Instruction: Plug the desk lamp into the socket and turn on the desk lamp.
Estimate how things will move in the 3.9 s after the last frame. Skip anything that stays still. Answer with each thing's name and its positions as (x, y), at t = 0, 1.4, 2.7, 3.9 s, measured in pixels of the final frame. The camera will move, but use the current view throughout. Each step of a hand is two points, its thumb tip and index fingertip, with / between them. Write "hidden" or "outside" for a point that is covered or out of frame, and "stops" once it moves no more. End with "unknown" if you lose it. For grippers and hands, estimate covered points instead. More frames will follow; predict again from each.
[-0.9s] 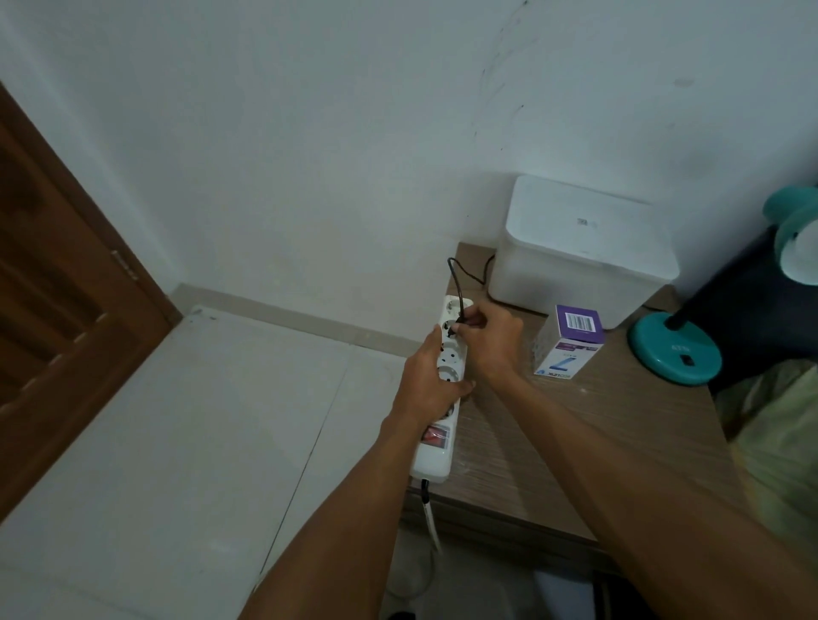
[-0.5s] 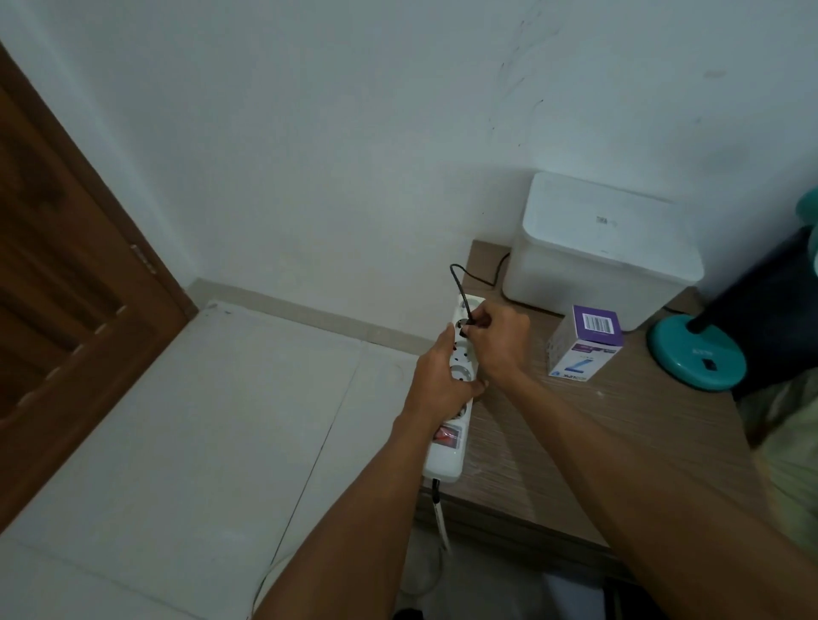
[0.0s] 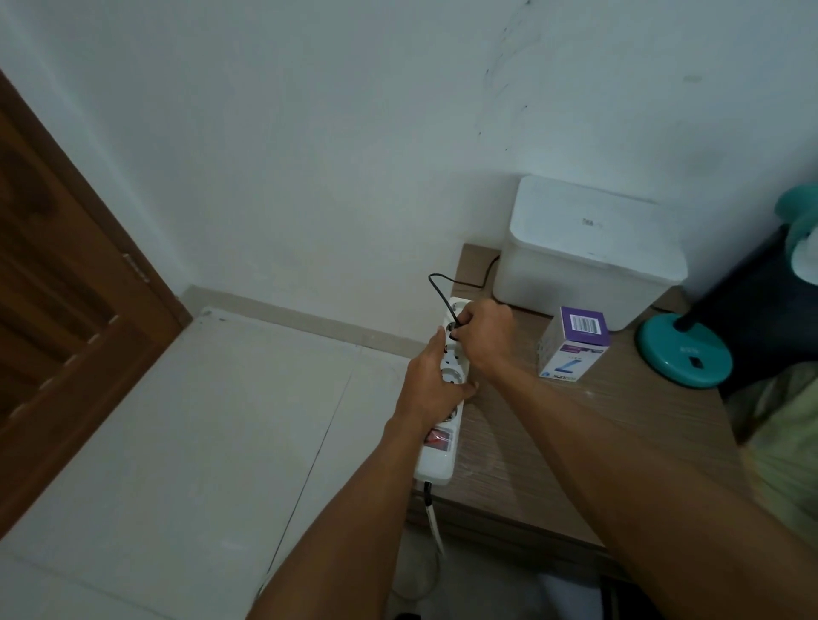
left hand: (477, 387)/(446, 330) (685, 381)/(671, 345) (680, 382)/(661, 352) (676, 384)/(664, 351)
right hand: (458, 332)/(455, 332) (701, 386)/(700, 366) (694, 386)/(698, 365) (692, 384)/(701, 360)

